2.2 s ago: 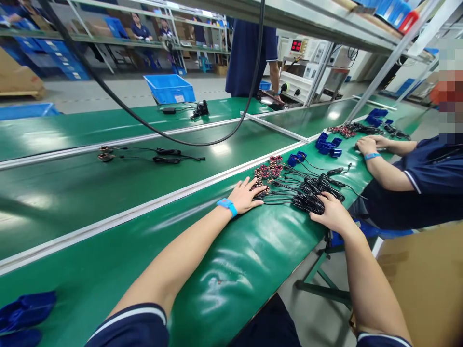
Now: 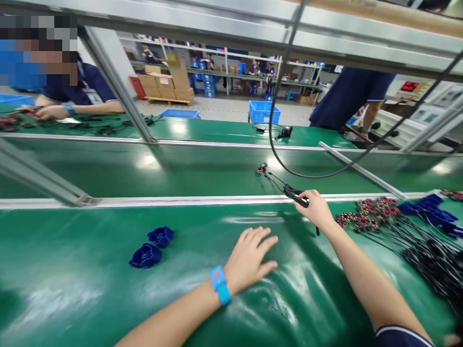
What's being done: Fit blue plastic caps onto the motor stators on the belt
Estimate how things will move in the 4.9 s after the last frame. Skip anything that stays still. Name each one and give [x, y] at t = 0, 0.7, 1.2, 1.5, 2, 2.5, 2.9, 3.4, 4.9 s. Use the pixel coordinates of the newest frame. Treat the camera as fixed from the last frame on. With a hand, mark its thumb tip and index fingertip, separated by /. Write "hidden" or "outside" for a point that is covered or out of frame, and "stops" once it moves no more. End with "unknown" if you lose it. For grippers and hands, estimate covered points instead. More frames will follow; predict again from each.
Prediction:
copper-wound stator with black cable: [260, 172] [294, 184] hidden hidden hidden [234, 243] [233, 248] [234, 256] [240, 263]
copper-wound stator with black cable: [263, 167] [296, 179] hidden hidden hidden hidden [237, 237] hidden [239, 249]
left hand: [275, 264]/[276, 239] [284, 190]/[288, 183] [289, 191]/[289, 186] [286, 191]/[285, 185] [271, 186]/[268, 182] [239, 243]/[232, 233] [233, 261]/[232, 252] [241, 235]/[245, 227] [219, 283]/[210, 287]
right hand: [298, 203]/[299, 198] [331, 230]/[332, 225] [339, 229]/[339, 224] [339, 229]/[339, 225] [335, 226]/[335, 223] [322, 242]/[320, 235] [320, 246]/[318, 239] [322, 247]/[321, 240] [340, 106]/[330, 103]

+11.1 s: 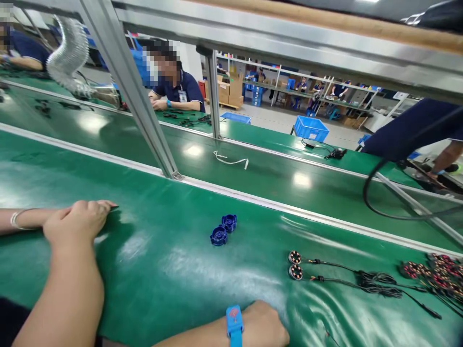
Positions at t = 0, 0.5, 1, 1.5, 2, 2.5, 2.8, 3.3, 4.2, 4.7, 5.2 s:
copper-wound stator with black cable: [295, 273] [295, 273] [295, 273] [296, 272] [300, 273] [293, 290] [292, 288] [292, 290] [289, 285] [287, 288] [285, 287]
blue plastic cap: [218, 236] [218, 236] [230, 241] [241, 247] [273, 286] [281, 294] [282, 295] [286, 295] [284, 292] stops
left hand: [236, 295]/[227, 281] [292, 341]/[282, 331] [265, 253]/[254, 239] [253, 259]/[245, 251] [278, 293]/[280, 277] [285, 306]/[294, 267] [285, 306]/[294, 269] [285, 307]/[292, 275] [288, 306]/[284, 294] [290, 307]/[291, 292] [289, 304]/[280, 283]

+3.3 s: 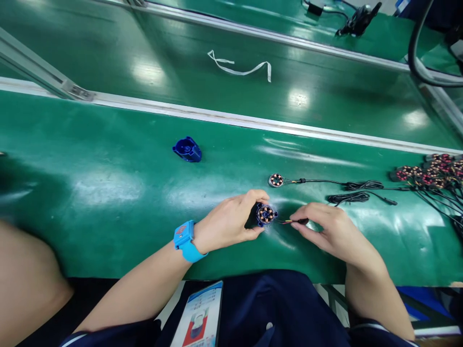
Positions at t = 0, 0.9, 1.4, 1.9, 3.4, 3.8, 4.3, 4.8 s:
copper-wound stator with black cable: [265, 214] [263, 210] [259, 214] [259, 211] [253, 207] hidden hidden hidden
blue plastic cap: [262, 216] [261, 213] [259, 217] [260, 213] [254, 207] [254, 204] [253, 199] [249, 195]
left hand: [259, 227]/[267, 201] [261, 226]/[257, 218] [264, 227]/[266, 215] [265, 223]/[255, 207] [253, 213]/[255, 198] [257, 215]/[261, 202] [252, 216]/[262, 203] [256, 216]/[273, 194]
right hand: [294, 225]/[290, 222] [294, 215]/[287, 210] [287, 211]/[283, 203] [272, 216]/[272, 212] [270, 219]/[258, 209] [267, 217]/[257, 205] [266, 217]/[259, 209] [266, 218]/[277, 206]

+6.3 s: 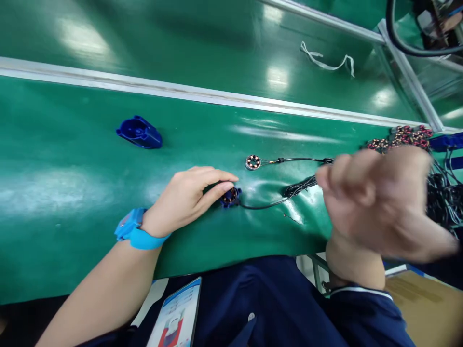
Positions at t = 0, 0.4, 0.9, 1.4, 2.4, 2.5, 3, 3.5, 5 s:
copper-wound stator with black cable: [231, 197] [225, 232] stops
copper-wound stator with black cable: [252, 162] [252, 162] [255, 162] [245, 173] [236, 190] [236, 191] [237, 190] [234, 188] [223, 186]
blue plastic cap: [231, 198] [225, 231] stops
blue plastic cap: [140, 133] [140, 133] [216, 171] [233, 187] [237, 192] [238, 191] [240, 191] [237, 189] [228, 185]
left hand: [230, 186]/[237, 181] [173, 143]/[144, 109] [219, 179]/[224, 170] [232, 199]/[236, 158] [242, 207]/[243, 159] [241, 207]/[242, 161] [240, 204]/[239, 186] [240, 205]/[232, 197] [230, 188]/[221, 182]

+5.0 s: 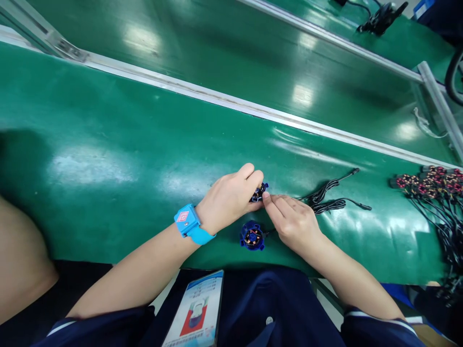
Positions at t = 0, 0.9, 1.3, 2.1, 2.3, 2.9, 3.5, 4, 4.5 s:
copper-wound stator with black cable: [252, 236] [252, 236] [252, 236] [252, 236] [252, 236] [252, 236] [252, 236] [252, 236] [245, 206]
copper-wound stator with black cable: [258, 194] [256, 192] [259, 194] [262, 190] [260, 190] [254, 188] [251, 189] [253, 193] [255, 184]
blue plastic cap: [252, 236] [252, 236] [252, 236] [252, 236] [252, 236] [252, 236] [252, 236] [252, 236] [245, 207]
blue plastic cap: [258, 193] [257, 192] [259, 194] [263, 191] [262, 183] [254, 188] [251, 189] [253, 193] [256, 183]
left hand: [261, 196]/[255, 189] [259, 201]/[255, 187] [261, 199]/[258, 190] [259, 198]/[258, 195] [259, 200]/[266, 195] [254, 199]/[259, 175] [253, 202]/[252, 180] [261, 219]/[255, 182] [253, 214]/[256, 210]
right hand: [271, 207]/[260, 200] [265, 199]/[260, 189] [265, 199]/[259, 187] [264, 199]/[268, 187] [265, 198]/[267, 186] [265, 201]/[268, 187] [261, 200]/[255, 184] [286, 206]/[289, 181] [325, 218]/[333, 214]

